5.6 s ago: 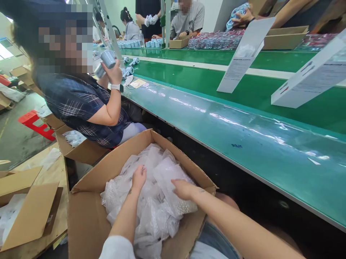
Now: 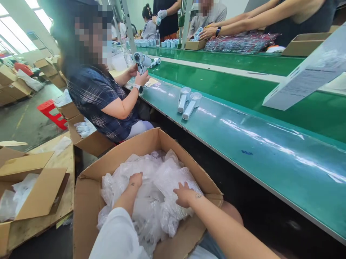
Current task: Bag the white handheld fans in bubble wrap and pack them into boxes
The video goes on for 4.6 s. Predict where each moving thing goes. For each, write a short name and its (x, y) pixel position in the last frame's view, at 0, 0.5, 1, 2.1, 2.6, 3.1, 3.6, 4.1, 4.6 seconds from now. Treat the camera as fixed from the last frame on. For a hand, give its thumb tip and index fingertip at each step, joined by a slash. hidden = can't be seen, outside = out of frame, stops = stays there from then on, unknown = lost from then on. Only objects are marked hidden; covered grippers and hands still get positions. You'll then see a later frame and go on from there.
pale blue-white handheld fan: (191, 104) (191, 104) (191, 104) (191, 104) (200, 106) (210, 212) outside outside outside
bubble wrap bag: (172, 180) (173, 184) (165, 191) (165, 169) (160, 169) (172, 207) (180, 209) (209, 192) (211, 182)
left hand: (149, 177)/(146, 173) (123, 187)/(122, 185) (178, 211)/(180, 199) (158, 169)/(153, 172) (178, 174)/(174, 179) (189, 188)/(191, 188) (211, 212)/(210, 210) (240, 236)/(244, 239) (267, 249)/(262, 246)
right hand: (179, 203)/(175, 194) (180, 213)/(175, 200) (173, 179)/(173, 171) (182, 119)/(181, 116) (200, 111)/(200, 107) (230, 241)/(209, 209) outside/(245, 253) outside/(240, 239) outside

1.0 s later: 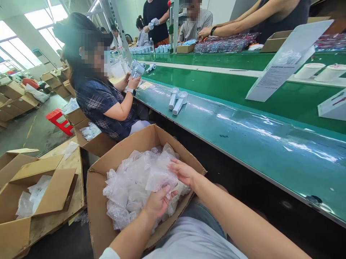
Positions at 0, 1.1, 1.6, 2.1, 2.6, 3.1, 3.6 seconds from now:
pale blue-white handheld fan: (180, 102) (180, 102) (186, 104) (192, 180) (212, 209) (222, 232) (231, 228)
bubble wrap bag: (162, 176) (160, 156) (156, 158) (167, 187) (174, 187) (197, 173) (198, 164)
left hand: (170, 185)/(173, 179) (151, 152)/(148, 156) (168, 157)/(166, 162) (177, 166)/(178, 166) (189, 177)/(190, 177) (209, 190)/(213, 193) (223, 192)/(223, 194)
right hand: (166, 163)/(168, 159) (169, 113)/(169, 112) (185, 107)/(186, 104) (199, 190)/(189, 176) (231, 223)/(210, 198) (260, 256)/(212, 196) (256, 233)/(234, 209)

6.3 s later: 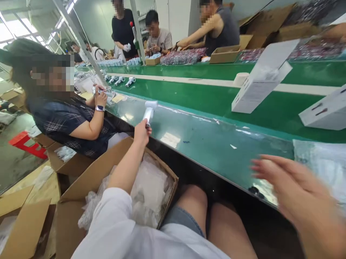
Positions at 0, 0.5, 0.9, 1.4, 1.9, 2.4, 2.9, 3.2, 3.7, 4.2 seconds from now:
pale blue-white handheld fan: (149, 113) (176, 195) (175, 220) (166, 225) (183, 234) (206, 258) (252, 249) (218, 197) (253, 169) (279, 147)
pale blue-white handheld fan: hidden hidden (143, 105) (143, 105) (143, 105) (143, 105) (143, 105) (143, 105) (144, 104) (174, 160)
bubble wrap bag: (151, 183) (151, 183) (150, 182) (148, 190) (163, 188) (191, 228) outside (219, 198) (254, 168) (279, 147)
left hand: (147, 120)/(150, 125) (149, 204)/(149, 196) (149, 205)/(150, 198) (152, 209)/(148, 210) (152, 222)/(159, 222) (189, 245)/(186, 248) (233, 229)/(228, 234) unknown

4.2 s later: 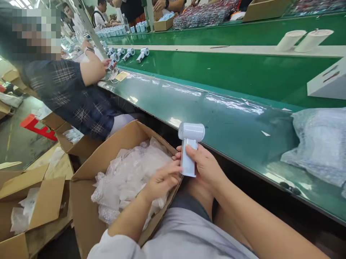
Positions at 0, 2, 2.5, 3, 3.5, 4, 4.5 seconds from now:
pale blue-white handheld fan: (189, 147) hidden outside outside outside outside outside

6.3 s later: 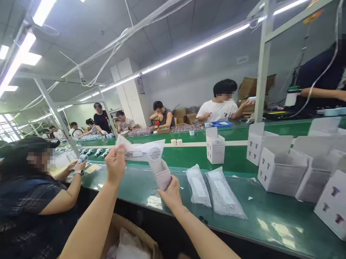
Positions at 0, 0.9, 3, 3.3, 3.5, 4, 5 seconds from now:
pale blue-white handheld fan: (198, 186) (198, 186) (198, 186) (197, 181) (190, 183) (174, 167) (186, 161)
pale blue-white handheld fan: (142, 152) (160, 168) hidden hidden hidden hidden hidden
bubble wrap bag: (198, 186) (198, 186) (198, 186) (197, 183) (190, 183) (174, 167) (186, 161)
bubble wrap bag: (141, 150) (159, 165) hidden hidden hidden hidden hidden
white fan box: (163, 176) (167, 187) (194, 144) (190, 147) stops
white fan box: hidden hidden hidden hidden (219, 201) (178, 187) (184, 189)
left hand: (124, 146)/(124, 155) (154, 155)/(151, 159) (195, 159)/(190, 153) (203, 193)/(193, 178) (185, 190)/(181, 181) (161, 172)/(163, 167) (191, 164)/(182, 149)
right hand: (161, 191)/(170, 177) (168, 171)/(165, 163) unknown

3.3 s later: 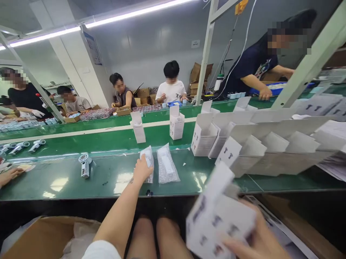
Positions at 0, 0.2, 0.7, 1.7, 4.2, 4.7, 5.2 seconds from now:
pale blue-white handheld fan: (167, 163) (167, 163) (167, 163) (167, 163) (167, 163) (161, 168) (120, 151)
pale blue-white handheld fan: (147, 160) (140, 164) (107, 159) (128, 146) hidden hidden hidden
bubble wrap bag: (167, 165) (167, 165) (167, 165) (167, 165) (167, 165) (161, 168) (120, 151)
bubble wrap bag: (147, 161) (140, 164) (106, 159) (127, 146) hidden hidden hidden
white fan box: hidden (164, 171) (134, 167) (138, 168) (155, 127) stops
left hand: (152, 168)/(145, 157) (137, 171)/(134, 163) (94, 166)/(99, 159) (134, 149)/(127, 132) (149, 164)/(161, 162) (158, 167)/(163, 161) (115, 144)/(110, 140)

